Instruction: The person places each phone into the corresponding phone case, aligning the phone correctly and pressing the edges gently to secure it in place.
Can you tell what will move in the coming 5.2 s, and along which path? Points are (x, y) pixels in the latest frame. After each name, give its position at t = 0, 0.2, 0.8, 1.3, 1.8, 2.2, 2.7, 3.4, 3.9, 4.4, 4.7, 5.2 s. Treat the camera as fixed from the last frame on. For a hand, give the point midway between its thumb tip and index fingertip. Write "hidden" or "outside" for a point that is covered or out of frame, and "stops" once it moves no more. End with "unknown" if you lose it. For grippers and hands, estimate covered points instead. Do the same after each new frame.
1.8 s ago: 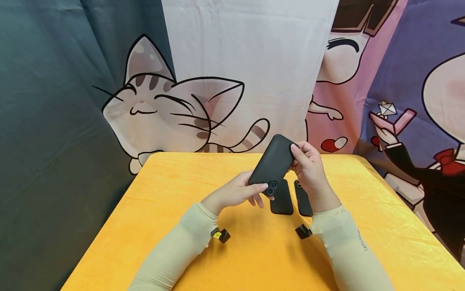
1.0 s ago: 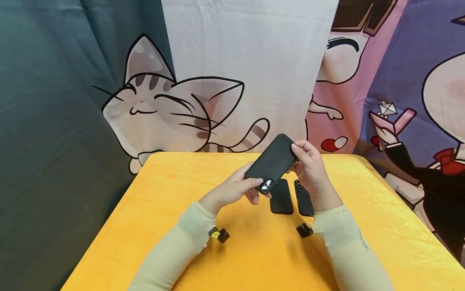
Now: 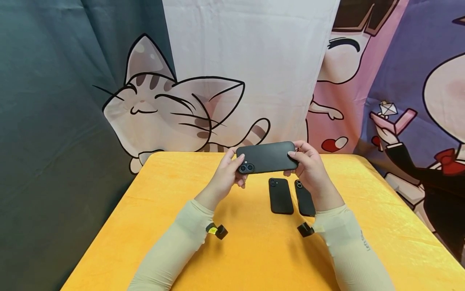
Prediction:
phone in black case: (267, 158) (266, 159) (264, 163) (261, 164) (257, 165) (255, 162) (257, 158) (254, 152) (256, 160) (260, 167) stops
left hand: (244, 154) (243, 154) (242, 153) (239, 153) (233, 151) (229, 146) (236, 149) (246, 151) (245, 156) (249, 162) (248, 162) (254, 162)
right hand: (290, 150) (289, 151) (284, 155) (281, 158) (276, 164) (274, 163) (277, 160) (273, 159) (268, 167) stops

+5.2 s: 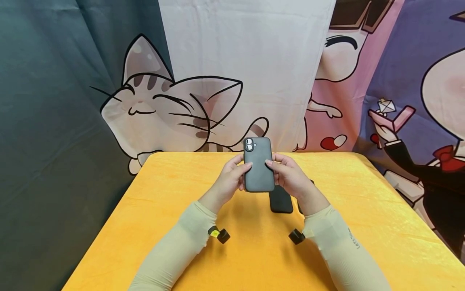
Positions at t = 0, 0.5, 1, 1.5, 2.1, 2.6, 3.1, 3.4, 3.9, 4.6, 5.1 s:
phone in black case: (259, 165) (260, 162) (259, 162) (260, 161) (258, 160) (257, 159) (257, 161) (257, 161) (260, 159) (262, 156) (277, 155)
left hand: (252, 161) (253, 159) (252, 160) (252, 158) (250, 156) (248, 158) (246, 159) (248, 160) (248, 153) (248, 149) (264, 149)
right hand: (266, 164) (268, 161) (267, 162) (267, 161) (266, 161) (266, 162) (263, 161) (265, 159) (267, 156) (269, 153) (285, 152)

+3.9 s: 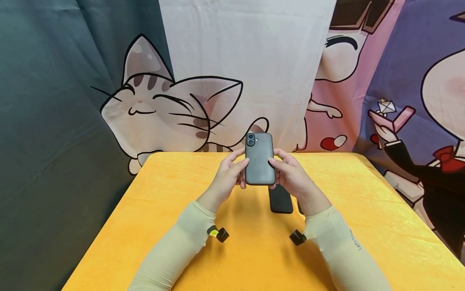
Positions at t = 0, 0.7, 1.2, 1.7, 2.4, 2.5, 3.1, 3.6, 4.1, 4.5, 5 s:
phone in black case: (260, 159) (262, 156) (277, 155) (307, 159) (341, 179) (343, 182) (343, 193) (340, 194) stops
left hand: (248, 153) (248, 149) (264, 149) (295, 154) (333, 185) (337, 191) (341, 204) (343, 206) stops
right hand: (267, 156) (269, 153) (285, 153) (315, 157) (348, 177) (351, 180) (350, 194) (346, 194) (345, 195) stops

